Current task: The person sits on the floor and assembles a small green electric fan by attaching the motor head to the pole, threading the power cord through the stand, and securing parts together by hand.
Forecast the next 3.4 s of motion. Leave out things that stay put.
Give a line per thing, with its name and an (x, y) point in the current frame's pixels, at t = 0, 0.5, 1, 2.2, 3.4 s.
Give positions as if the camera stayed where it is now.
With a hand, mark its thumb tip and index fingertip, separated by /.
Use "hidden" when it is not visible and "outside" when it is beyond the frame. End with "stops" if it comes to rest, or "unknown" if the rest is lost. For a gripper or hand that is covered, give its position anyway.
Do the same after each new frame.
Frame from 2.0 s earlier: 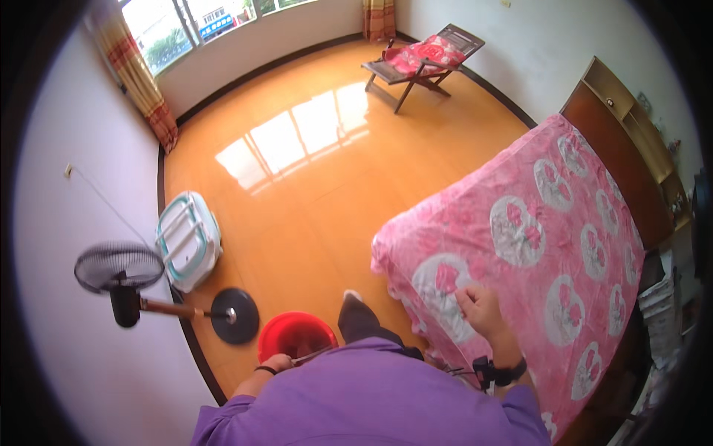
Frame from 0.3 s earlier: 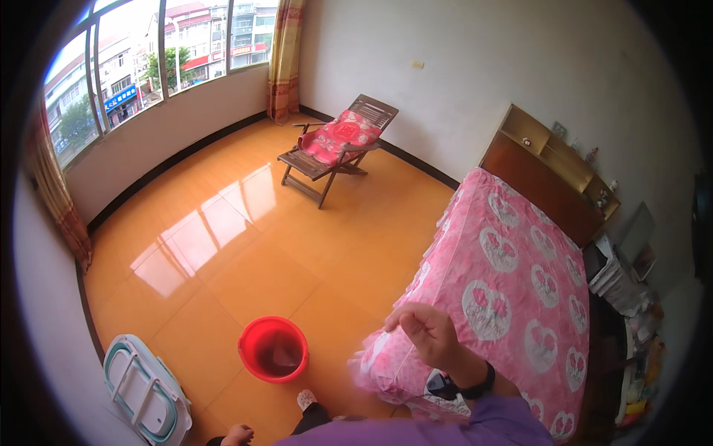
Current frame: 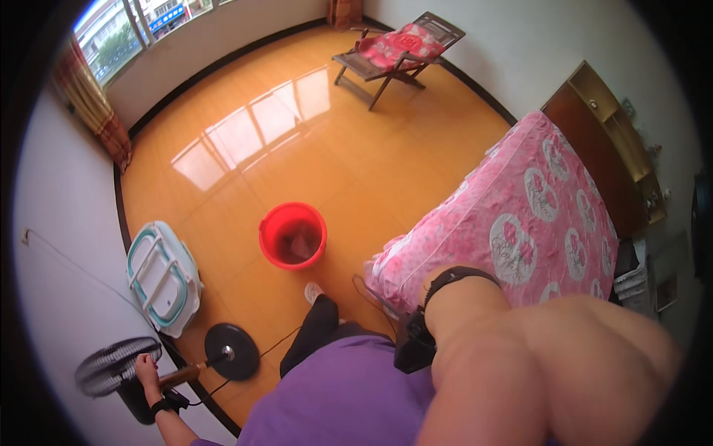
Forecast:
left hand: (148, 355)/(152, 358) (267, 403)/(269, 404) (245, 444)/(246, 444) (157, 381)/(161, 385) (160, 386)/(159, 382)
right hand: (490, 432)/outside (374, 432)/outside (548, 349)/(589, 361) outside outside

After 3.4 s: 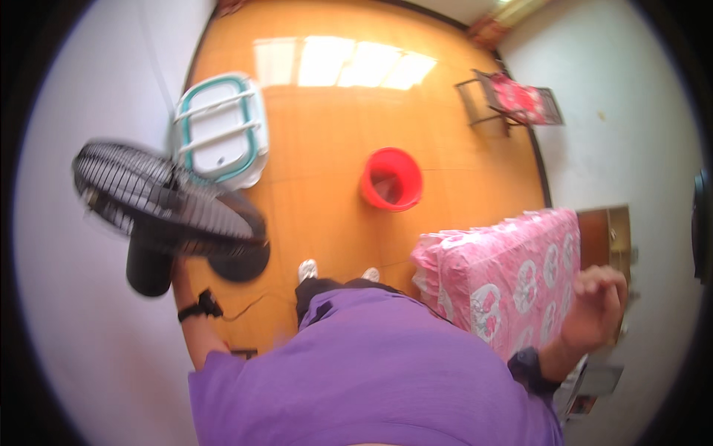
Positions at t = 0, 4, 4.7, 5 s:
right hand: (612, 290)/(606, 282) outside outside outside

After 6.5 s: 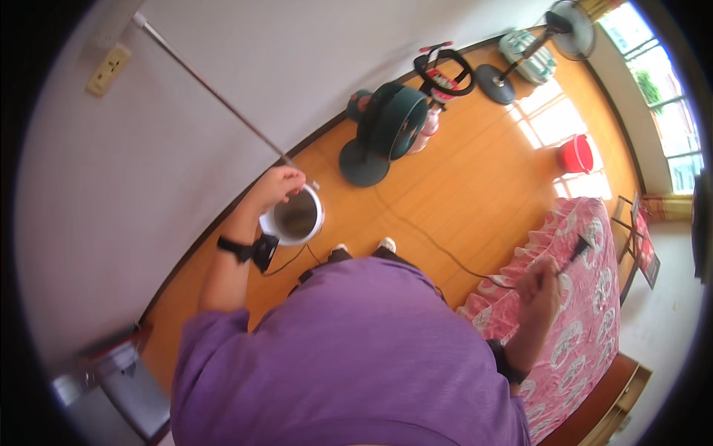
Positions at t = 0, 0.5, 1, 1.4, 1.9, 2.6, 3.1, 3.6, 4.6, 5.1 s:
green fan motor head: (392, 119) (392, 119) (395, 143) (376, 146) (408, 155) (490, 133) (495, 170) (555, 164) (517, 122) (521, 121)
green fan stand with round base: (363, 163) (363, 163) (353, 148) (359, 142) (382, 164) (418, 202) (399, 162) (467, 173) (472, 175) (472, 175)
black power cord with plug: (580, 245) (561, 221) (515, 199) (489, 182) (510, 197) (593, 260) (564, 235) (581, 171) (589, 113) (545, 146)
left hand: (302, 180)/(303, 182) (342, 154)/(340, 156) (366, 153)/(367, 146) (359, 161)/(359, 155) (369, 160)/(369, 154) (459, 157)/(457, 152) (478, 184)/(476, 182) (521, 186)/(522, 184) (491, 153)/(484, 144) (497, 159)/(493, 150)
right hand: (547, 258)/(533, 269) (543, 232)/(536, 245) (494, 190)/(487, 200) (483, 176)/(477, 182) (505, 205)/(496, 212) (581, 264)/(575, 267) (563, 211)/(560, 206) (574, 163)/(569, 158) (577, 112)/(573, 108) (535, 150)/(531, 153)

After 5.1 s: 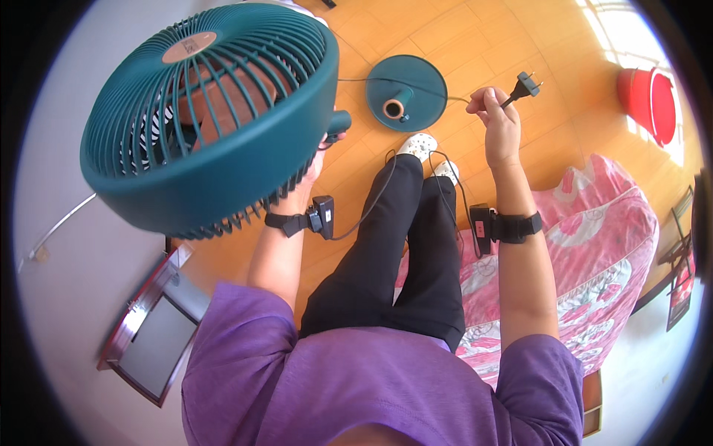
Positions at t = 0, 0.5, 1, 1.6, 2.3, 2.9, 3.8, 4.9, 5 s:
green fan motor head: (212, 120) (275, 102) (295, 100) (302, 112) (262, 143) (247, 152) (232, 161) (242, 182) (233, 181)
black power cord with plug: (525, 86) (486, 121) (473, 126) (486, 131) (401, 75) (389, 79) (407, 75) (416, 72) (413, 88)
left hand: (326, 132)/(318, 111) (378, 119)/(380, 94) (384, 116)/(385, 89) (379, 134)/(378, 104) (347, 119)/(338, 96) (335, 131)/(331, 111) (321, 137)/(311, 118) (318, 138)/(307, 123) (314, 139)/(303, 123)
right hand: (489, 89)/(473, 97) (468, 127)/(457, 134) (456, 132)/(444, 138) (463, 133)/(452, 143) (377, 118)/(390, 112) (377, 109)/(381, 113) (383, 109)/(395, 105) (393, 103)/(403, 99) (401, 92)/(394, 101)

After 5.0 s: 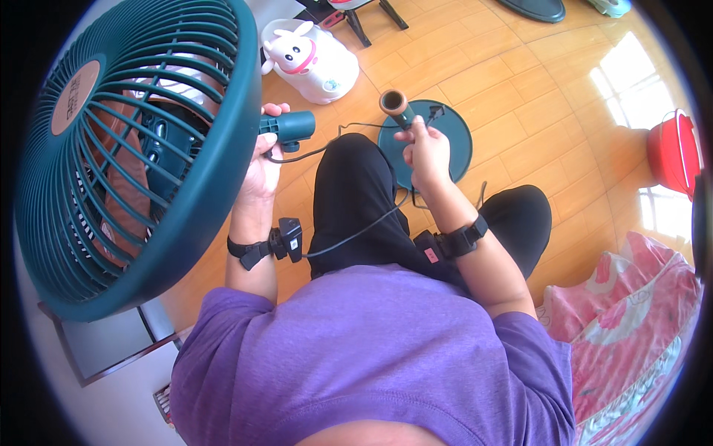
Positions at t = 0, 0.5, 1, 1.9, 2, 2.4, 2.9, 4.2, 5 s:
green fan motor head: (139, 154) (151, 162) (153, 168) (147, 117) (147, 122) (169, 132) (174, 166) (212, 48) (120, 23)
green fan stand with round base: (424, 143) (423, 143) (414, 152) (415, 160) (414, 159) (420, 157) (414, 156) (446, 161) (450, 161)
black power cord with plug: (435, 113) (428, 110) (428, 115) (379, 116) (378, 125) (375, 122) (437, 48) hidden (438, 70)
left hand: (270, 138)/(261, 109) (273, 140)/(263, 112) (274, 141)/(268, 114) (279, 135)/(278, 104) (278, 135)/(276, 104) (285, 134)/(281, 96) (279, 142)/(278, 102) (308, 113)/(306, 83) (285, 119)/(300, 65)
right hand: (417, 116)/(407, 129) (428, 121)/(405, 140) (417, 122)/(408, 138) (398, 122)/(412, 120) (401, 120)/(413, 118) (412, 120)/(414, 117) (429, 78)/(425, 98) (387, 111)/(372, 106) (420, 98)/(395, 103)

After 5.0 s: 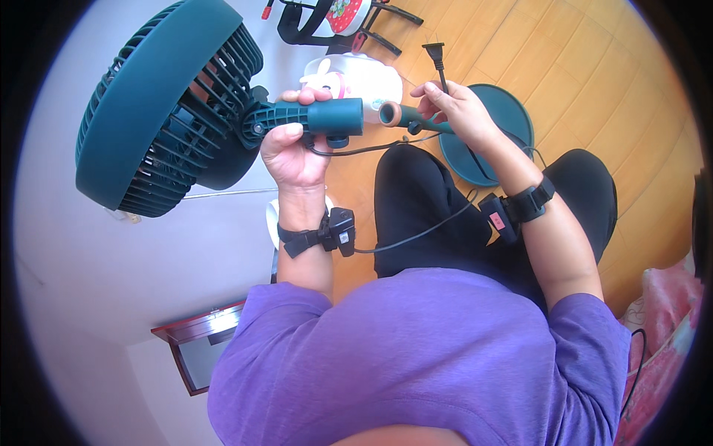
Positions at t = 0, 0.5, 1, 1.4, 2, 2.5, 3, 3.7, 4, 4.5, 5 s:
green fan motor head: (173, 111) (173, 115) (183, 123) (195, 140) (215, 169) (228, 186) (242, 187) (254, 193) (253, 189) (258, 200) (259, 193)
green fan stand with round base: (479, 133) (485, 133) (478, 127) (474, 122) (451, 130) (458, 126) (453, 120) (455, 116) (453, 115) stops
black power cord with plug: (435, 52) (431, 56) (452, 77) (441, 96) (464, 66) (420, 102) (420, 88) (444, 99) (470, 36) (508, 41) (477, 57)
left hand: (295, 135)/(293, 98) (282, 140)/(280, 104) (292, 149)/(288, 116) (305, 162)/(296, 131) unknown
right hand: (428, 84)/(416, 97) (426, 88)/(414, 102) (442, 104)/(438, 122) (429, 114)/(423, 135) (442, 108)/(456, 110) (445, 96)/(457, 96) (450, 86)/(455, 83) (467, 90)/(469, 79) (472, 65)/(479, 71) (505, 76)/(501, 87) (476, 102)/(487, 93)

